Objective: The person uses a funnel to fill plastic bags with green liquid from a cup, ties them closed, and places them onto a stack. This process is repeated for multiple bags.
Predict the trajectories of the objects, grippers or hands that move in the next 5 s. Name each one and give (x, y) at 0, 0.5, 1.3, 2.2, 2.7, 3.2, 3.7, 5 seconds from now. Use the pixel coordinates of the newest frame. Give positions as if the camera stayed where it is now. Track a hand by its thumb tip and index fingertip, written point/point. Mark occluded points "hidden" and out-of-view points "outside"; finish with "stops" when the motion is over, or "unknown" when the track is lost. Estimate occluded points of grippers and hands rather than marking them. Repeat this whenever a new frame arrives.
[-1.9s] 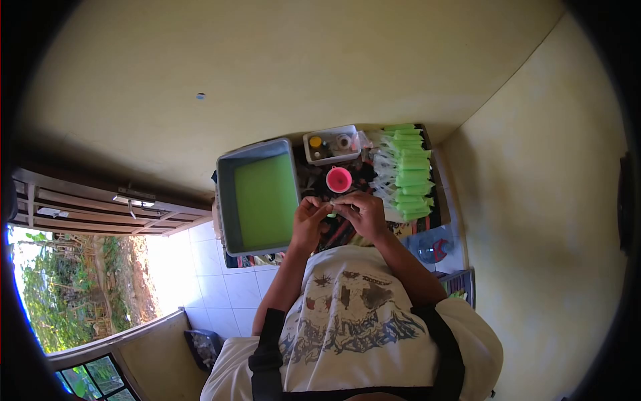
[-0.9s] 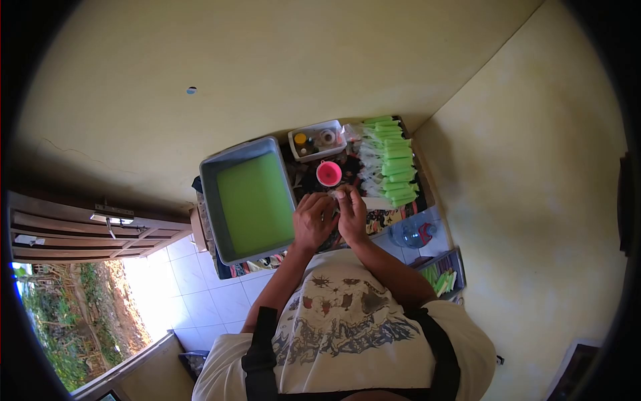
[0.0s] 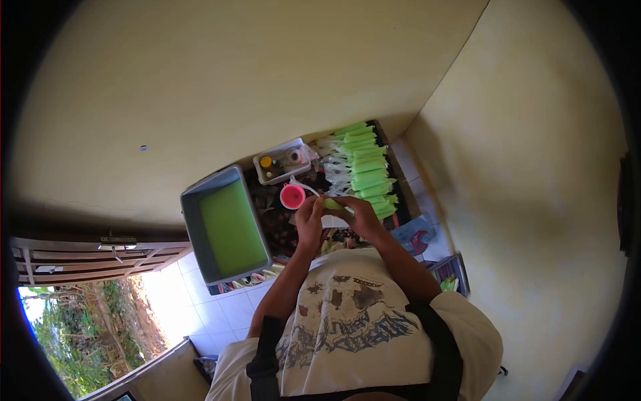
pink funnel: (292, 195) (292, 195) (292, 195) (292, 195) (291, 196) (293, 193) (269, 211) (211, 256)
narrow plastic bag: (332, 205) (368, 181) hidden hidden hidden hidden hidden hidden
narrow plastic bag: hidden hidden (307, 223) (286, 239) (273, 251) (270, 245) (260, 249) hidden
left hand: (321, 199)/(326, 197) (332, 207)/(328, 197) (282, 238)/(287, 230) (284, 231)/(282, 221) (270, 237)/(266, 238) (265, 233)/(261, 236) (260, 235)/(254, 235) (216, 268)/(194, 262)
right hand: (334, 214)/(332, 198) (374, 189)/(367, 180) (320, 228)/(320, 226) (293, 225)/(295, 213) (297, 213)/(292, 201) (297, 205)/(297, 200) (270, 228)/(274, 223) (290, 210)/(298, 183)

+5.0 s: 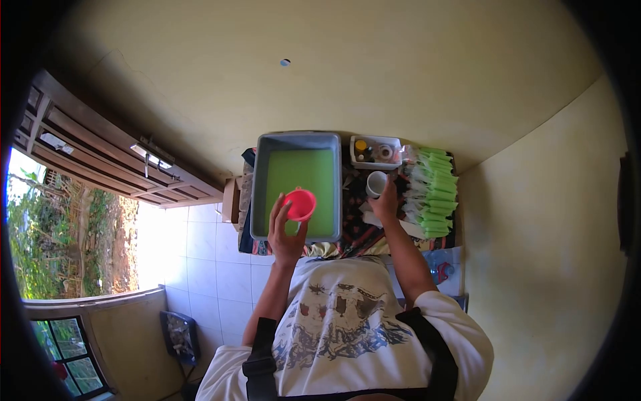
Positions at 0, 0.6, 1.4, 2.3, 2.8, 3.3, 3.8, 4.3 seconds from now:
pink funnel: (299, 205) (270, 198) (270, 194) (348, 168) (359, 159) (359, 163) (360, 177) (398, 177)
white plastic cup: (378, 184) (308, 180) (304, 179) (367, 147) (396, 133) (387, 170) (387, 185) (386, 184)
narrow plastic bag: hidden hidden hidden (339, 191) (364, 189) (368, 189) (369, 199) (378, 209)
left hand: (306, 218)/(290, 201) (276, 211)/(258, 195) (276, 207)/(258, 190) (344, 186)/(330, 149) (363, 177)/(342, 142) (367, 180)/(343, 149) (367, 193)/(347, 162) (374, 203)/(365, 179)
right hand: (369, 197)/(388, 176) (313, 183)/(305, 168) (306, 196)/(311, 163) (382, 160)/(360, 135) (400, 152)/(380, 136) (381, 182)/(396, 160) (379, 199)/(398, 171) (392, 189)/(412, 159)

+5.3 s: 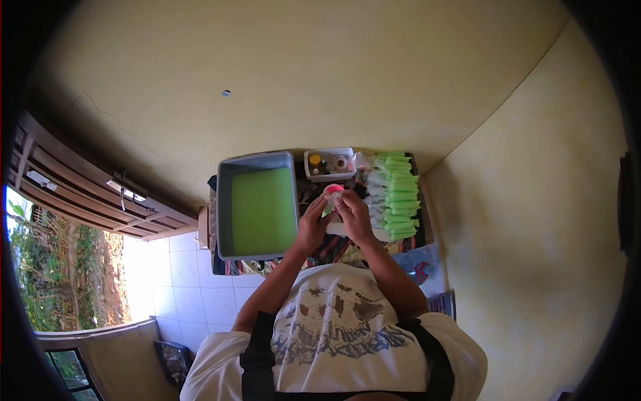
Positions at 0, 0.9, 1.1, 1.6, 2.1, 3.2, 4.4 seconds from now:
narrow plastic bag: (329, 209) (354, 203) (354, 209) (351, 198) (371, 201) (352, 212) (340, 211)
left hand: (329, 213)/(327, 194) (343, 205)/(346, 197) (342, 208)/(338, 199) (346, 196)/(353, 195) (370, 198)/(368, 197) (345, 193)/(350, 186) (337, 203)/(337, 198)
right hand: (336, 198)/(330, 196) (364, 192)/(356, 199) (360, 194)/(354, 192) (381, 216)/(377, 214) (368, 190)/(368, 185) (351, 198)/(348, 194) (341, 194)/(340, 191)

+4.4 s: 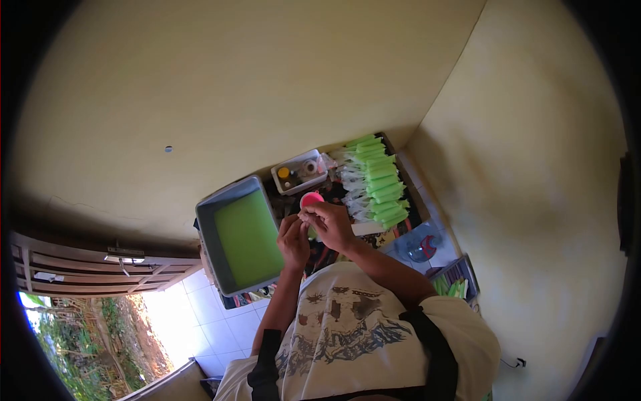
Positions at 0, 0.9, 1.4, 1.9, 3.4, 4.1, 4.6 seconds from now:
narrow plastic bag: (311, 230) (361, 207) (381, 183) (380, 184) (338, 204) (364, 198) (379, 189)
left hand: (307, 221)/(305, 216) (350, 205)/(350, 205) (353, 216)/(352, 213) (359, 217)/(357, 213) (336, 210)/(334, 207) (354, 203)/(350, 196) (338, 221)/(336, 217)
right hand: (304, 214)/(303, 211) (362, 212)/(362, 192) (384, 191)/(379, 184) (382, 192)/(381, 187) (337, 197)/(334, 190) (369, 205)/(368, 193) (383, 196)/(378, 187)

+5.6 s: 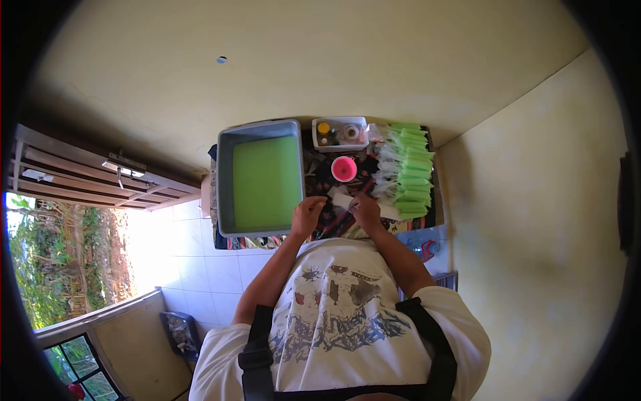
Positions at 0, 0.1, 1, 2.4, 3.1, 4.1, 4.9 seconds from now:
pink funnel: (344, 168) (344, 168) (344, 168) (346, 169) (353, 161) (323, 171) (276, 189)
narrow plastic bag: (350, 204) (347, 203) (343, 198) (333, 197) (327, 193) (322, 196) hidden
left hand: (321, 203)/(323, 198) (321, 203)/(323, 198) (330, 200)/(332, 195) (320, 190)/(312, 188) (320, 189)/(316, 185) (321, 190)/(305, 168) (287, 201)/(266, 186)
right hand: (349, 209)/(351, 207) (350, 206)/(352, 203) (344, 205)/(345, 200) (346, 184)/(346, 177) (365, 178)/(367, 169) (331, 189)/(329, 181) (340, 182)/(352, 154)

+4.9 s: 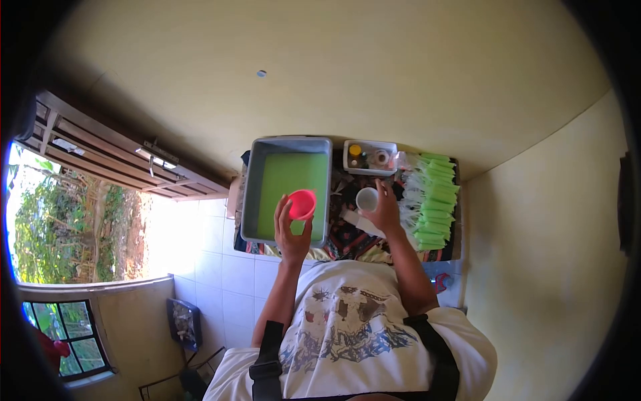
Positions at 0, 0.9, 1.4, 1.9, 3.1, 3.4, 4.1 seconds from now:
pink funnel: (301, 205) (236, 199) (239, 198) (309, 184) (282, 168) (251, 181) (244, 187)
white plastic cup: (368, 199) (312, 191) (280, 186) (323, 165) (312, 135) (295, 185) (289, 197)
narrow plastic bag: hidden hidden hidden hidden (291, 196) (261, 203) (250, 207)
left hand: (309, 217)/(291, 200) (248, 211)/(227, 196) (249, 208)/(230, 192) (311, 198)/(299, 173) (290, 184)/(266, 157) (260, 192)/(238, 172) (253, 199)/(231, 178)
right hand: (363, 205)/(378, 180) (301, 189)/(293, 183) (284, 201)/(287, 171) (343, 176)/(326, 143) (319, 151)/(323, 113) (301, 185)/(292, 172) (293, 213)/(295, 184)

